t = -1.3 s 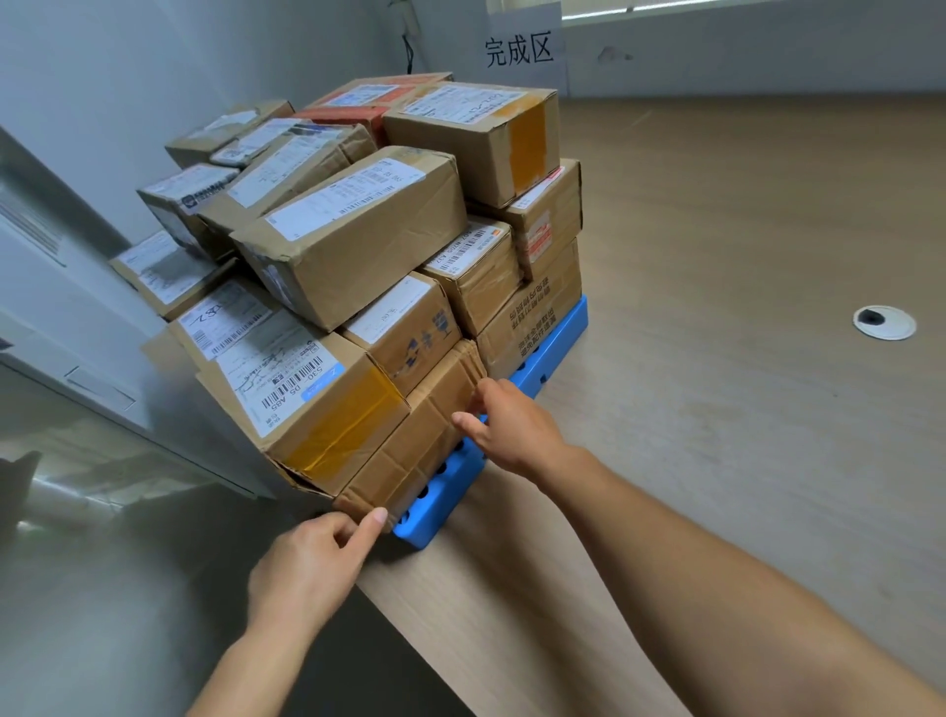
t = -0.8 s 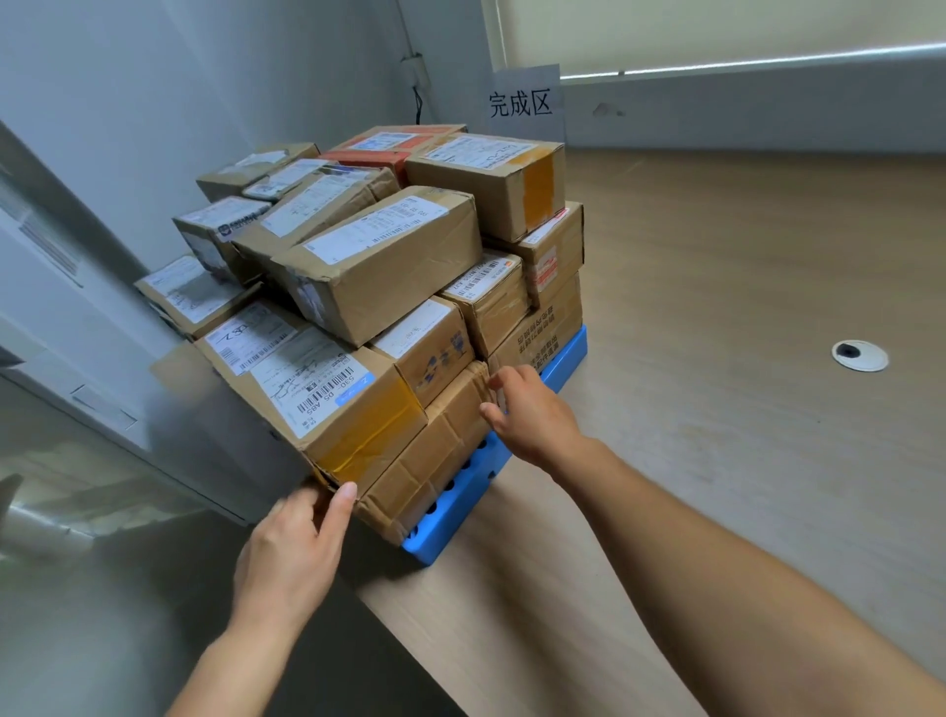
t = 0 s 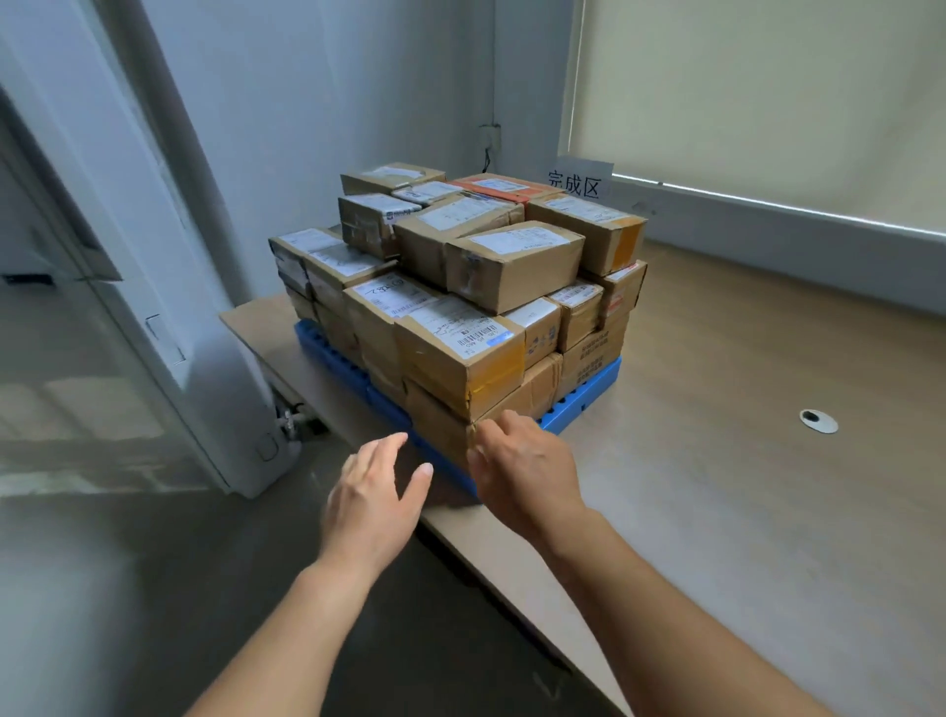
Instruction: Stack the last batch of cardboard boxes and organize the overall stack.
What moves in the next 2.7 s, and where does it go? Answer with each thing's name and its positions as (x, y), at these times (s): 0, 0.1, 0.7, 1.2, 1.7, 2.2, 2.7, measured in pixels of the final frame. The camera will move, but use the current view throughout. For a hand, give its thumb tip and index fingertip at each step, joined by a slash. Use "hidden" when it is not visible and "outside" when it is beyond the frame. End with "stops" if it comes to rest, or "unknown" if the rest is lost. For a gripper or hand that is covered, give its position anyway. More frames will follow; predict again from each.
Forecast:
left hand: (422, 457)/(401, 425) (399, 466)/(374, 421) (294, 497)/(270, 422) (340, 464)/(355, 423) (389, 460)/(414, 434) (389, 432)/(416, 413) (321, 355)/(333, 351)
right hand: (465, 435)/(472, 432) (432, 448)/(446, 450) (326, 469)/(346, 464) (376, 450)/(385, 446) (406, 441)/(421, 422) (404, 437)/(421, 425) (356, 370)/(371, 373)

